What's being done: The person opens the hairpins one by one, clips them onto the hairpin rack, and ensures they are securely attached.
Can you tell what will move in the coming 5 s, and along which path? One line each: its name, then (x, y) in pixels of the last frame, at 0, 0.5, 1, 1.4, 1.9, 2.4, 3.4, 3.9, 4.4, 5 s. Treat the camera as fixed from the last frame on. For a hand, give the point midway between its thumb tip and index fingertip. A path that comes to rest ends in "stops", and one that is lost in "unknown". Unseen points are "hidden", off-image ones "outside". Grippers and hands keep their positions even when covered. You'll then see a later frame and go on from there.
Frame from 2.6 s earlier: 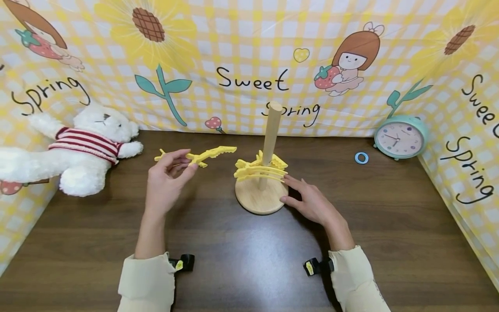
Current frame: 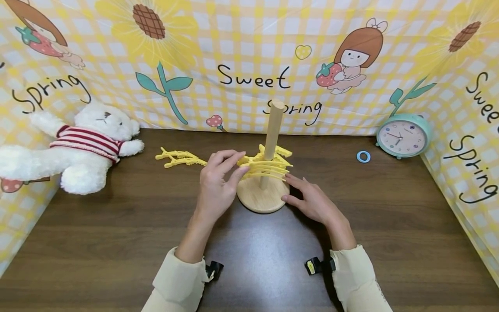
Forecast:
yellow hair clip: (186, 161) (186, 161) (186, 161) (186, 161) (186, 161) (186, 161) (186, 161) (186, 161) (191, 161) (196, 151)
left hand: (239, 160) (238, 160) (238, 160) (238, 160) (212, 151) (173, 150) (164, 157) (168, 160) (170, 163) (170, 154)

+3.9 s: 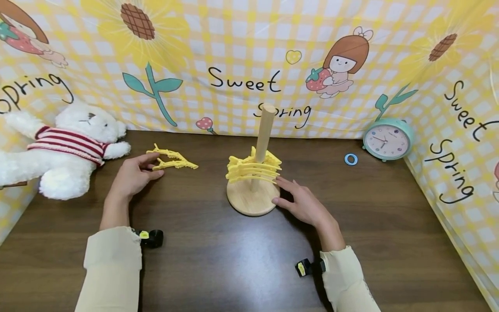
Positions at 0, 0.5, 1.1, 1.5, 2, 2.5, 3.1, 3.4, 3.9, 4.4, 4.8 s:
yellow hair clip: (175, 164) (181, 164) (185, 154) (196, 146) (207, 140) (220, 140) (252, 153) (255, 153) stops
left hand: (156, 162) (158, 166) (159, 157) (168, 151) (177, 145) (193, 146) (222, 157) (228, 158) (232, 159) stops

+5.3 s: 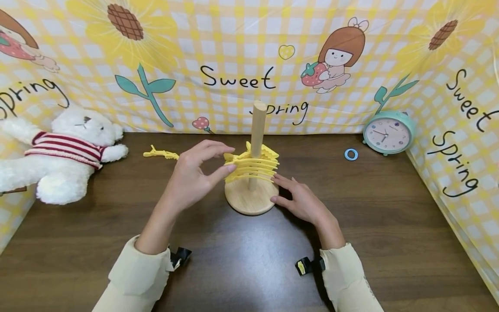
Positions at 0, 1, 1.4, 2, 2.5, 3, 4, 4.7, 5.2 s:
yellow hair clip: (164, 153) (164, 153) (164, 153) (164, 153) (164, 153) (169, 156) (179, 151) (186, 148) (196, 148)
left hand: (227, 161) (178, 137) (163, 130) (158, 134) (154, 140) (153, 151) (159, 152) (163, 151) (171, 150)

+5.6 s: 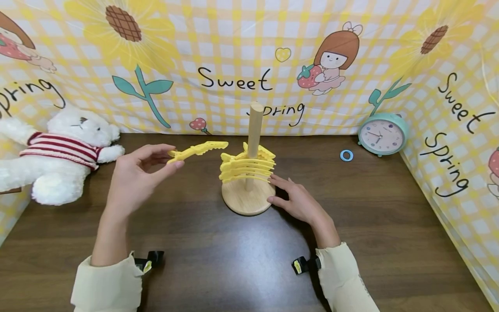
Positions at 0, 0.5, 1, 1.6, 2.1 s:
yellow hair clip: (200, 149) (214, 156) (229, 153) (242, 151) (247, 149)
left hand: (172, 157) (188, 165) (200, 165) (218, 160) (222, 157)

